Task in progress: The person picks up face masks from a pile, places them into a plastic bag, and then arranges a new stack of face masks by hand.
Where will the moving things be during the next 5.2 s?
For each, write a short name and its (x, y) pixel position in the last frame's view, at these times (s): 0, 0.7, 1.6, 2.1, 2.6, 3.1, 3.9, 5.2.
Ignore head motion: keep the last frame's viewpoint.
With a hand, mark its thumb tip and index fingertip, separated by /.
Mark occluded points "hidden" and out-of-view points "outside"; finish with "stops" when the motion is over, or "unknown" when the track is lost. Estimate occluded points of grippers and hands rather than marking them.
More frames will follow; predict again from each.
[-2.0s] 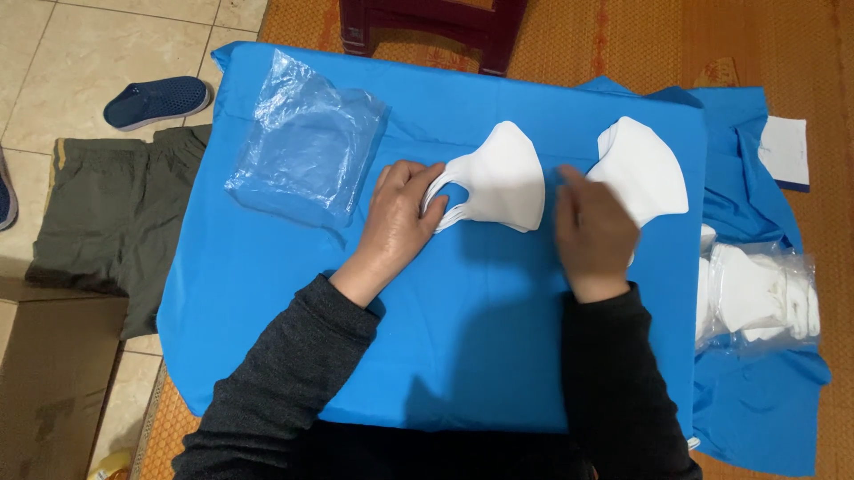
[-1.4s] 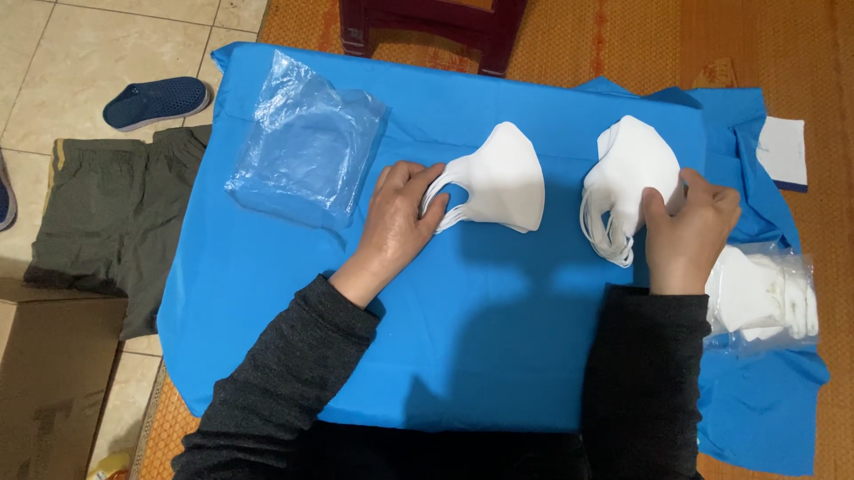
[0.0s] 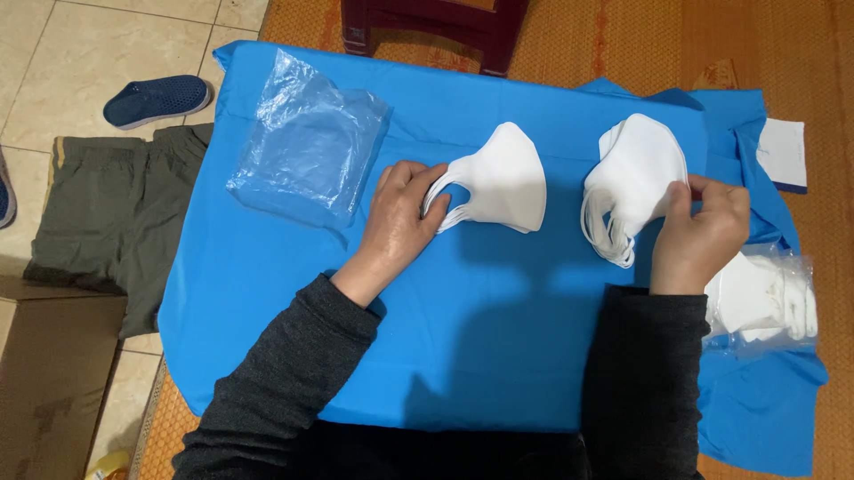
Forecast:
white face mask: (640, 169) (651, 163) (504, 174) stops
white face mask: hidden hidden (644, 174) (644, 174) (644, 174) (644, 174) (639, 168) (588, 183)
left hand: (445, 195)/(443, 163) (450, 193)/(447, 164) (440, 187)/(449, 156) (438, 194)/(449, 167) (446, 195)/(445, 163) (449, 193)/(443, 160) (449, 193)/(443, 160) (475, 226)/(464, 147)
right hand: (681, 186)/(688, 181) (700, 181)/(709, 189) (550, 197)/(552, 169) (538, 201)/(528, 181) (595, 186)/(592, 169) (647, 196)/(694, 166) (643, 198)/(692, 161) (623, 196)/(627, 187)

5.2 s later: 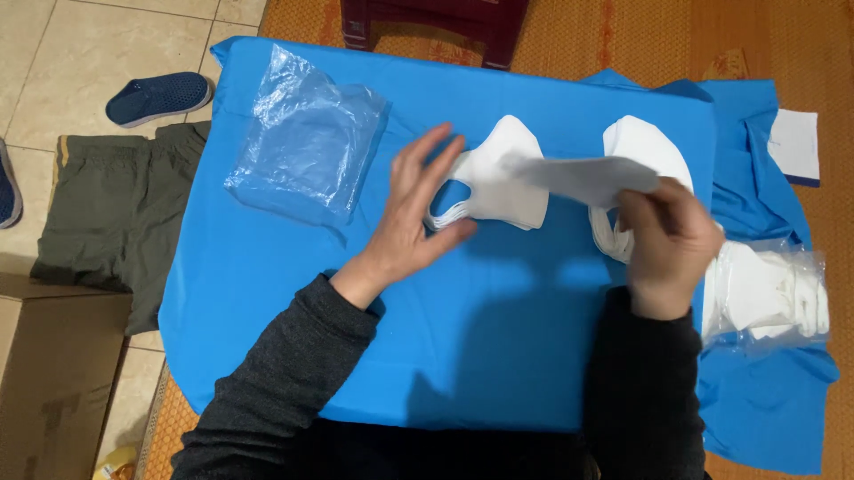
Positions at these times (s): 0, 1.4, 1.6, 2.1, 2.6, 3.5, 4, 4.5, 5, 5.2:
white face mask: (590, 179) (505, 171) (505, 171) (505, 171) (505, 171) (505, 171) hidden hidden hidden hidden
white face mask: (647, 147) (647, 147) (647, 147) (647, 147) (638, 166) (615, 176) (526, 169) (506, 170) stops
left hand: (473, 224)/(461, 143) (445, 192)/(445, 160) (450, 190)/(441, 153) (448, 187)/(442, 154) (448, 186)/(442, 155) (475, 222)/(465, 151) (457, 193)/(454, 142) (442, 184)/(449, 156) (442, 186)/(447, 160) (450, 192)/(446, 156)
right hand: (627, 192)/(630, 183) (586, 183)/(584, 157) (670, 174)/(687, 148) (659, 186)/(698, 162) (657, 187)/(698, 159) (671, 193)/(684, 191) (573, 188)/(585, 164) (556, 186)/(556, 159) (550, 186)/(545, 162) (549, 186)/(542, 162)

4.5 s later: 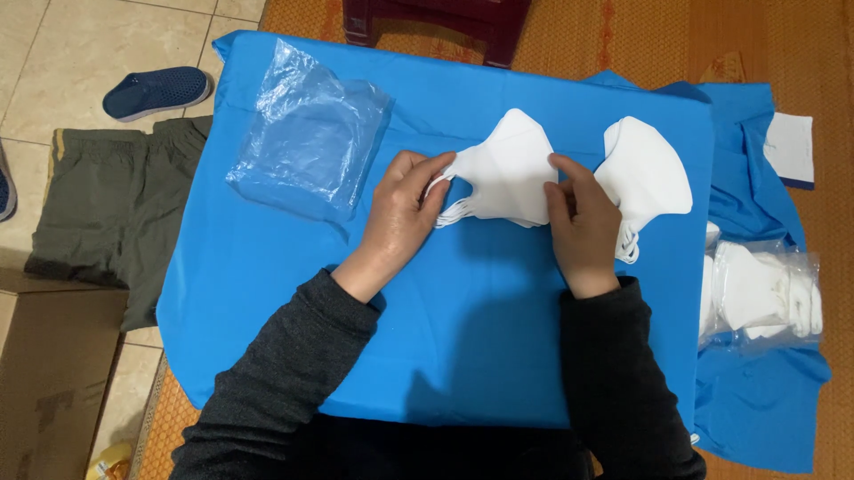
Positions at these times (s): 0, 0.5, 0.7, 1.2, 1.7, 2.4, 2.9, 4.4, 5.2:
white face mask: (646, 171) (646, 171) (646, 171) (646, 171) (646, 171) (642, 168) (642, 166) (533, 166) (508, 168)
left hand: (443, 181)/(451, 153) (443, 183)/(449, 157) (451, 189)/(448, 153) (441, 191)/(449, 156) (450, 190)/(448, 154) (452, 186)/(446, 153) (452, 185)/(446, 151) (470, 204)/(470, 148) (445, 186)/(450, 156)
right hand: (556, 184)/(557, 157) (550, 185)/(545, 160) (549, 184)/(543, 160) (547, 188)/(540, 166) (613, 175)/(621, 150) (646, 197)/(694, 169) (647, 195)/(698, 154) (587, 188)/(589, 171) (552, 184)/(548, 156)

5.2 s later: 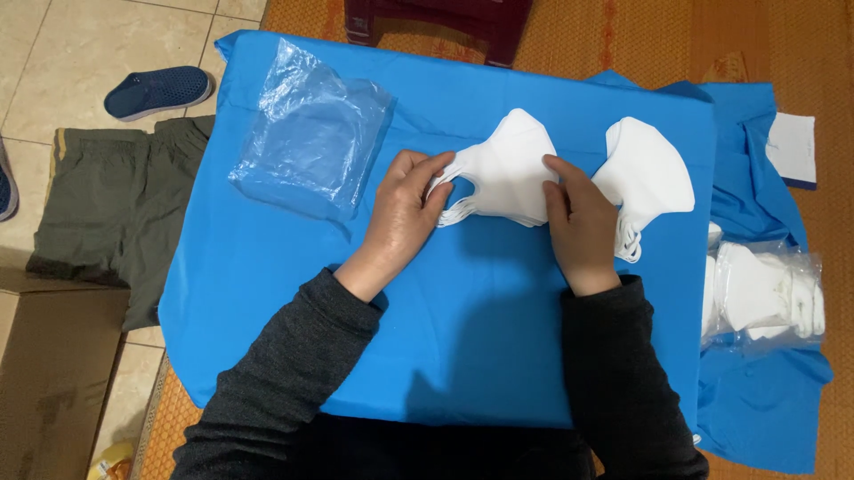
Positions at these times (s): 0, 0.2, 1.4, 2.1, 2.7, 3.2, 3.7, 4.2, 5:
white face mask: (649, 171) (649, 171) (649, 171) (646, 167) (647, 167) (647, 166) (664, 159) (579, 180) (510, 166)
left hand: (446, 185)/(452, 155) (448, 192)/(451, 157) (453, 189)/(447, 153) (452, 188)/(446, 152) (452, 188)/(446, 152) (452, 187)/(445, 152) (452, 186)/(445, 150) (489, 238)/(469, 135) (447, 185)/(451, 150)
right hand: (554, 183)/(550, 155) (551, 182)/(545, 155) (662, 189)/(707, 157) (657, 195)/(700, 173) (657, 192)/(703, 159) (685, 185)/(694, 175) (711, 182)/(716, 169) (627, 200)/(625, 188) (558, 187)/(556, 154)

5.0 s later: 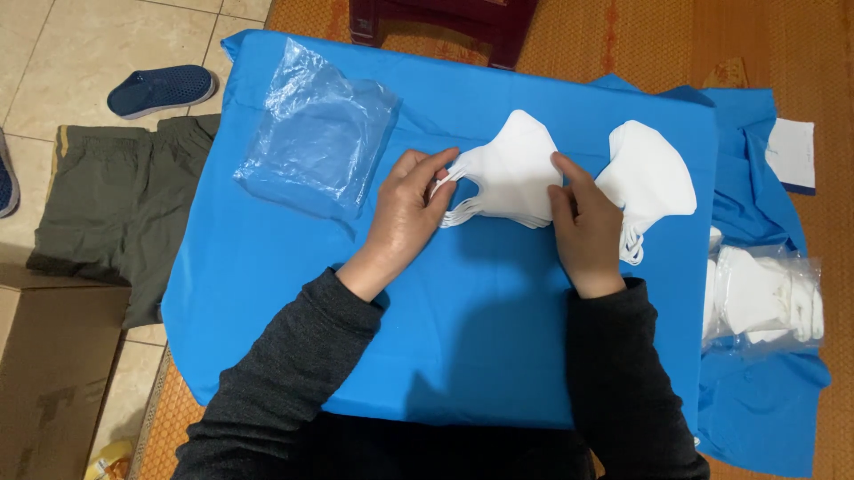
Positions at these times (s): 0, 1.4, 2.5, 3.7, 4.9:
white face mask: (650, 173) (650, 173) (647, 167) (545, 161) (517, 170)
left hand: (450, 185)/(455, 151) (461, 188)/(452, 151) (458, 186)/(451, 151) (469, 190)/(460, 133) (447, 188)/(454, 149)
right hand: (560, 189)/(559, 156) (665, 187)/(708, 152) (657, 198)/(700, 167) (579, 189)/(587, 158) (558, 194)/(551, 171)

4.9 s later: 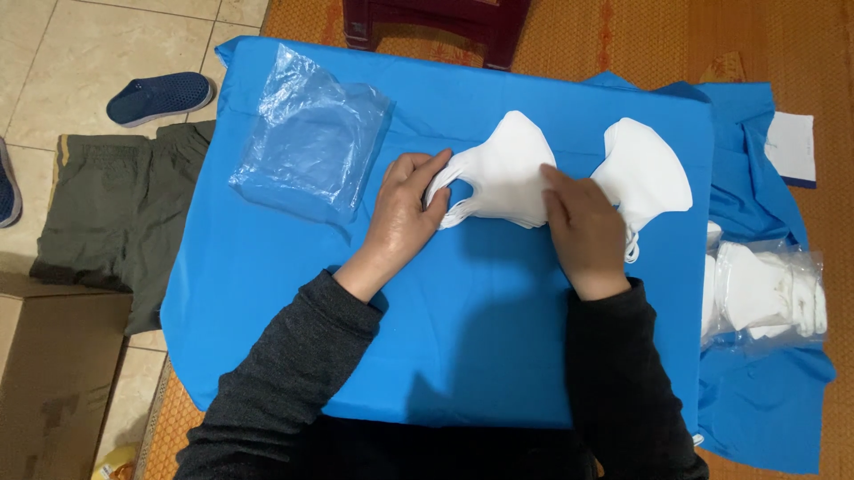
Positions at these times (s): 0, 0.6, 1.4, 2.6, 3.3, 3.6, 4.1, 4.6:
white face mask: (647, 171) (647, 171) (642, 165) (565, 186) (518, 163) stops
left hand: (442, 189)/(448, 149) (453, 189)/(447, 148) (451, 188)/(447, 150) (492, 244)/(472, 148) (446, 184)/(450, 144) (445, 186)/(450, 152) (443, 189)/(450, 156) (454, 186)/(448, 152)
right hand: (553, 192)/(546, 169) (647, 194)/(702, 161) (643, 196)/(696, 155) (619, 199)/(619, 191) (566, 181)/(575, 147) (560, 183)/(560, 153) (556, 187)/(550, 164) (651, 194)/(708, 157)

